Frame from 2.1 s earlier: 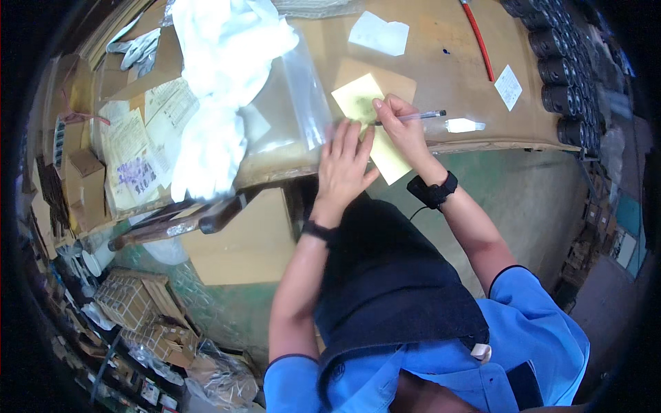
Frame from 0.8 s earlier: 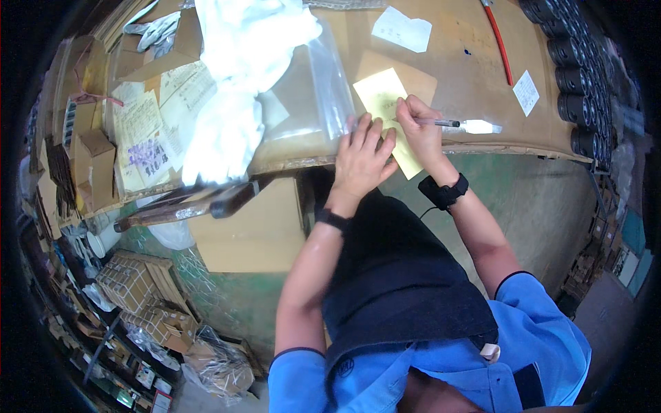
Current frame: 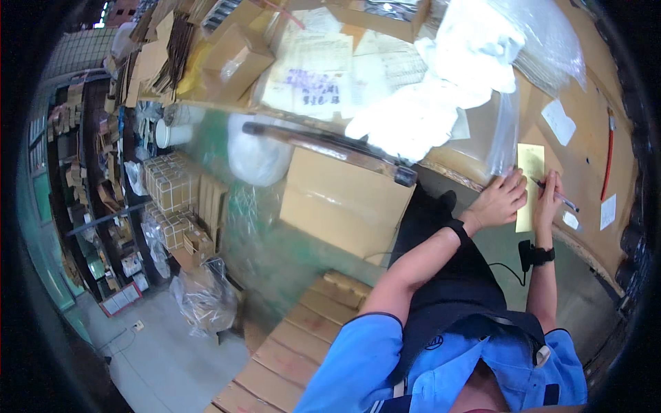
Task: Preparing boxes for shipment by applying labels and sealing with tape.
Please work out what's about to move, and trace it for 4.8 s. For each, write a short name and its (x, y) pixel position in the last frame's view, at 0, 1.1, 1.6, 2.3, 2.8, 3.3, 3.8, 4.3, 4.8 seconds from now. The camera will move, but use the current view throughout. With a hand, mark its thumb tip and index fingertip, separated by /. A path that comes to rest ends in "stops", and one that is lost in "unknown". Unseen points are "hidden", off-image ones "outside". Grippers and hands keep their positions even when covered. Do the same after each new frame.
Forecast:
yellow paper note: (530, 186) (531, 186) (524, 185) (520, 183) (519, 183) (518, 183) (519, 181) (519, 175) (519, 174)
ballpoint pen: (559, 196) (563, 194) (557, 196) (544, 195) (545, 196) (544, 200) (549, 199) (542, 198) (540, 201)
left hand: (515, 211)/(522, 191) (519, 210)/(526, 195) (505, 210)/(520, 197) (499, 203)/(517, 195) (499, 202)/(516, 195) (497, 203)/(518, 194) (498, 203)/(519, 193) stops
right hand: (552, 171)/(545, 183) (559, 170)/(551, 180) (538, 173)/(536, 180) (530, 170)/(532, 187) (532, 171)/(533, 186) (533, 173)/(534, 188) (537, 173)/(536, 188) (527, 174)/(529, 192) (526, 177)/(529, 192)

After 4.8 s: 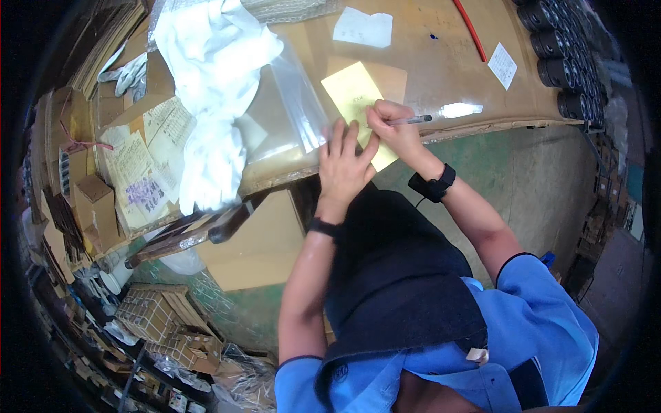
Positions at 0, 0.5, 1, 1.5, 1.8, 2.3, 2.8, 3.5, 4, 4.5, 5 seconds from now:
ballpoint pen: (402, 121) (408, 113) (408, 117) (409, 115) stops
right hand: (366, 112)/(383, 122) (370, 103)/(386, 117) (371, 107)/(386, 119) (372, 103)/(386, 117) (374, 104)/(387, 116) (375, 99)/(388, 112) (376, 102)/(389, 113) (376, 101)/(389, 111) (379, 101)/(390, 112) stops

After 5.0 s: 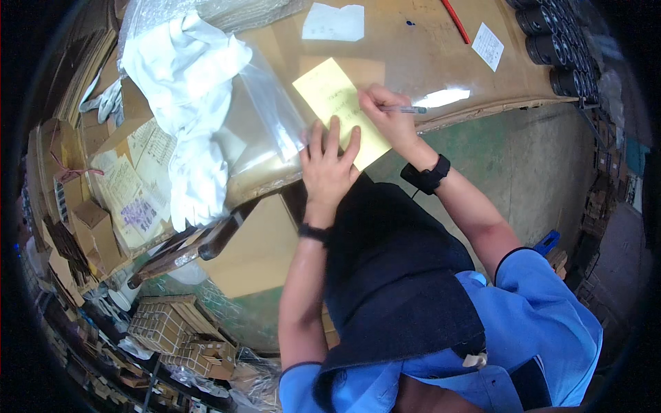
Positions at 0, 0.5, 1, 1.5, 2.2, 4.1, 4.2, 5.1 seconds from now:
yellow paper note: (341, 110) (344, 108) (308, 149) (207, 186) (254, 264) (286, 248) stops
ballpoint pen: (397, 108) (414, 91) outside outside hidden hidden hidden hidden
right hand: (362, 96)/(371, 103) (378, 77)/(382, 94) outside outside (254, 251)/(260, 247) (331, 272)/(345, 257) (331, 275)/(344, 259) (323, 276)/(338, 263)

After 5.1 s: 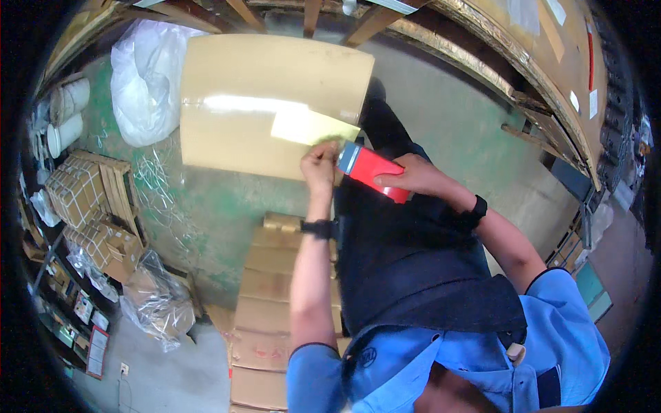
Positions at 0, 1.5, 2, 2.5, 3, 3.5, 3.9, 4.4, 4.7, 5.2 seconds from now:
yellow paper note: (315, 128) (312, 129) (319, 130) (382, 170) (418, 321) (455, 359) (472, 392) (497, 405) (480, 410) (463, 410)
red tape dispenser: (373, 171) (386, 135) (427, 31) (423, 24) stops
strip of clear tape: hidden (356, 138) (368, 159) (384, 189) (406, 232) (419, 343) (445, 410) outside outside outside
left hand: (333, 144)/(335, 143) (351, 159)/(329, 124) (306, 128)/(277, 117) (392, 202)/(395, 195) (402, 325)/(407, 320) (455, 353)/(457, 349) (480, 376)/(481, 372) (502, 392)/(499, 392) (480, 400)/(477, 400) (461, 400)/(458, 398)
right hand: (377, 182)/(388, 180) (381, 140)/(385, 140) (420, 36)/(432, 35) (439, 94)/(431, 78) (369, 246)/(391, 250) (412, 352)/(411, 345) outside outside outside outside

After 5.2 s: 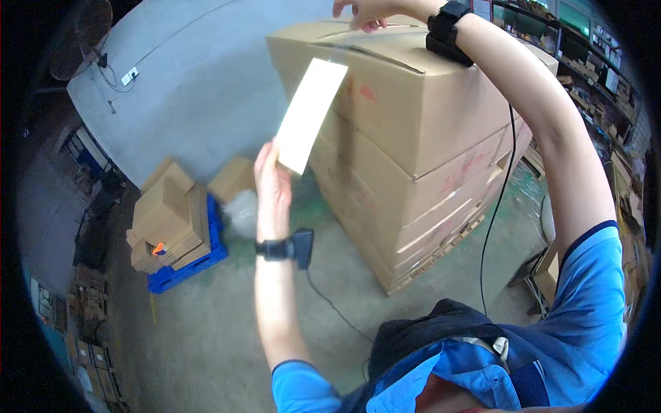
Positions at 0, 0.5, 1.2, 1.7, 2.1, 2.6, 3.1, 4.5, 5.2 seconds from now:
yellow paper note: (309, 114) (350, 114) stops
small open cardboard box: hidden hidden (628, 246) (628, 246) (628, 246) (625, 258) (624, 278) stops
yellow translucent plastic sheet: hidden hidden hidden (625, 222) (625, 222) (625, 222) (625, 222) (626, 233) (620, 244)
yellow backing sheet with printed labels: hidden hidden hidden hidden hidden hidden hidden (618, 253) (613, 234)
left hand: (272, 141)/(278, 142) (386, 250)/(391, 251) (491, 263)/(490, 266) (529, 220)/(526, 225) (555, 196)/(553, 200) (577, 196)/(575, 199) (610, 225)/(608, 230) (623, 232)/(624, 238) (619, 233)/(619, 239)
right hand: (354, 25)/(337, 13) (396, 48)/(389, 37) (586, 185)/(580, 182) (602, 216)/(600, 215) (616, 222)/(618, 224) (619, 249)/(619, 253) (617, 255)/(616, 263) (619, 259)/(618, 260) (616, 240)/(614, 243)

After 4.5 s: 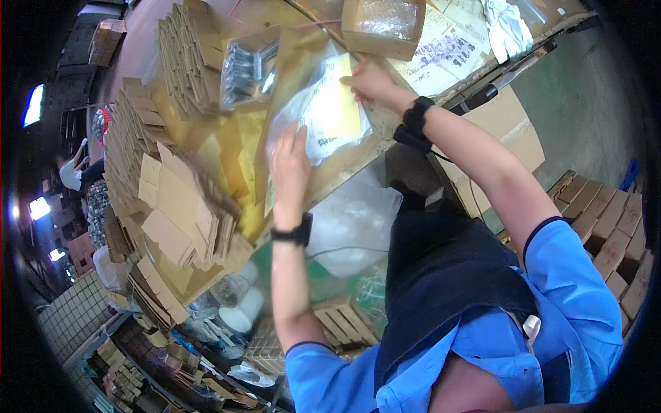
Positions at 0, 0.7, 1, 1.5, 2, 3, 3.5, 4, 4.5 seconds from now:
yellow translucent plastic sheet: (260, 145) (289, 126) (289, 126) (289, 126) hidden hidden hidden hidden hidden
yellow backing sheet with printed labels: (337, 101) (463, 159) (505, 202) (583, 226) (611, 259) (639, 183) (642, 178) (642, 169) (640, 167)
small white sticker label: hidden hidden (491, 168) (589, 201) (618, 246) hidden hidden hidden hidden
left hand: (298, 147)/(304, 127) (361, 152)/(354, 132) (483, 169)/(484, 146) (582, 218)/(592, 206) (617, 246)/(619, 244) unknown
right hand: (346, 81)/(352, 85) (460, 133)/(457, 132) (515, 177)/(505, 172) (585, 230)/(580, 216) (615, 255)/(614, 248) (640, 187)/(638, 183) (643, 182)/(641, 180) (643, 170)/(640, 170) (641, 169)/(639, 170)

